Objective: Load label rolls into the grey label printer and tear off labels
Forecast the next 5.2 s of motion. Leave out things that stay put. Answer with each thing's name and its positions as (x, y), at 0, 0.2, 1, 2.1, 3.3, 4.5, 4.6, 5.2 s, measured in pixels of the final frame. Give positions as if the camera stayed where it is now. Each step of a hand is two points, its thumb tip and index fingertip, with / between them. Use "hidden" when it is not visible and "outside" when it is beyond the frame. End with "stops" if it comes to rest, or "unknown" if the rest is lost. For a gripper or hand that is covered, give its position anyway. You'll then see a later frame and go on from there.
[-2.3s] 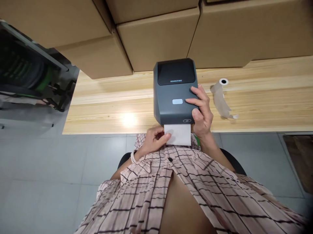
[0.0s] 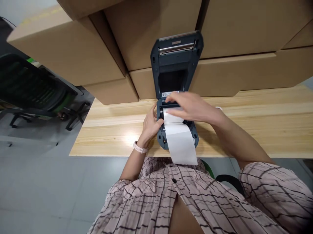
large white label roll: (173, 117) (173, 116) (198, 102) stops
small white roll with black core: (217, 111) (217, 111) hidden (177, 122) stops

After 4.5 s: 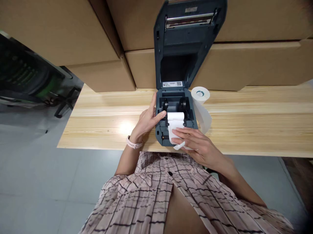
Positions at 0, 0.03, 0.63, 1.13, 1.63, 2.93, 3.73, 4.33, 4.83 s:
grey label printer: (176, 90) (176, 90) (177, 88) (188, 108) (181, 119) (182, 117) (176, 91) (178, 88) (179, 86)
small white roll with black core: (176, 117) (175, 117) (175, 117) (175, 117) (175, 117) (175, 117) (175, 117) (242, 121) (227, 114)
left hand: (166, 111)/(155, 93) (166, 111)/(156, 93) (167, 111)/(156, 93) (140, 103)/(137, 87) (161, 138)/(172, 126) (163, 156)/(161, 147) (167, 112)/(159, 92) (164, 112)/(156, 90) (164, 112)/(155, 89)
right hand: (181, 146)/(171, 140) (181, 146)/(171, 140) (226, 95)/(226, 63) (248, 88)/(209, 62) (190, 134)/(186, 117) (202, 146)/(187, 120) (183, 85)/(174, 79) (233, 125)/(230, 106) (223, 117)/(217, 101)

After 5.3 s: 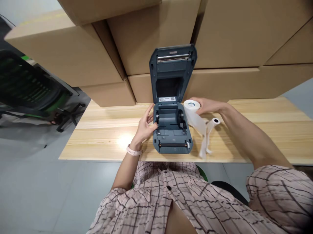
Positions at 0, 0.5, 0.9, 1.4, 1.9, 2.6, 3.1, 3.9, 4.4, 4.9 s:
grey label printer: (171, 101) (171, 98) (170, 99) (169, 101) (170, 100) (171, 100) (175, 104) (172, 124) (172, 125) (172, 127)
large white label roll: (192, 107) (172, 116) (170, 122) (169, 118) (169, 118) (169, 118) (169, 118) hidden hidden hidden
left hand: (161, 123)/(154, 104) (161, 124)/(154, 104) (159, 124)/(155, 105) (160, 124)/(157, 106) (161, 122)/(157, 107) (167, 144)/(151, 122) (166, 151)/(146, 128) (162, 137)/(151, 119) (168, 161)/(165, 167) (162, 159)/(158, 169)
right hand: (192, 115)/(186, 105) (171, 126)/(168, 115) (163, 130)/(166, 121) (175, 150)/(166, 140) (174, 162)/(166, 148) (189, 139)/(181, 128) (213, 62)/(189, 57) (185, 141)/(191, 116) (185, 138)/(189, 117) (178, 142)/(173, 135)

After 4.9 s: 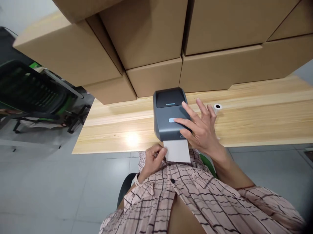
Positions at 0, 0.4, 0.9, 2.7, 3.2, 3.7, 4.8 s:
grey label printer: (171, 114) (171, 113) (172, 111) (171, 92) stops
large white label roll: hidden hidden hidden (201, 92) (193, 97) stops
small white roll with black core: (217, 108) (217, 108) (217, 108) (217, 108) (217, 108) hidden (170, 115)
left hand: (164, 147)/(162, 157) (166, 140)/(152, 123) (156, 137)/(152, 119) (158, 116)/(159, 101) (158, 116)/(158, 101) (159, 116)/(159, 100) (163, 113)/(158, 101)
right hand: (178, 128)/(173, 122) (173, 127)/(173, 125) (199, 136)/(193, 112) (199, 101)/(199, 66) (217, 95)/(212, 85) unknown

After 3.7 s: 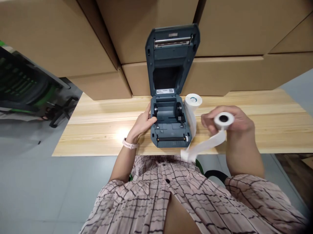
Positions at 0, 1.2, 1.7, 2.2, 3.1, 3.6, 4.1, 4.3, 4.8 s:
grey label printer: (169, 94) (168, 93) (169, 93) (168, 92) (170, 117) (170, 117) (169, 119) (170, 118) (172, 103)
left hand: (155, 119)/(156, 102) (160, 116)/(155, 102) (161, 116)/(156, 103) (156, 116)/(149, 104) (163, 126)/(153, 107) (168, 151)/(167, 149) (170, 158)/(172, 154) (149, 144)/(148, 132) (155, 112)/(150, 103)

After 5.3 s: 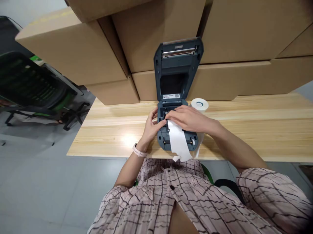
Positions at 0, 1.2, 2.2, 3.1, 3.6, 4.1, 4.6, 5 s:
grey label printer: (175, 98) (175, 98) (175, 97) (175, 98) (175, 97) (175, 98) (179, 109) (177, 121)
large white label roll: (199, 105) (199, 105) (176, 117) (174, 117) (174, 117) (174, 117) (174, 117) hidden
small white roll with black core: (174, 121) (215, 124) stops
left hand: (168, 120)/(160, 107) (162, 122)/(156, 105) (164, 122)/(159, 104) (164, 121)/(162, 107) (164, 121)/(162, 108) (176, 140)/(157, 118) (158, 143)/(145, 124) (166, 134)/(153, 117)
right hand: (170, 119)/(166, 121) (211, 115)/(203, 95) (175, 127)/(168, 114) (169, 157)/(165, 136) (171, 157)/(165, 138) (203, 87)/(205, 61) (226, 95)/(188, 91) (189, 141)/(197, 116)

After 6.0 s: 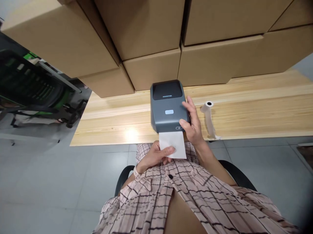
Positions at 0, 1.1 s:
left hand: (176, 148)/(173, 158) (156, 133)/(150, 119)
right hand: (180, 119)/(180, 102) (169, 118)/(169, 114)

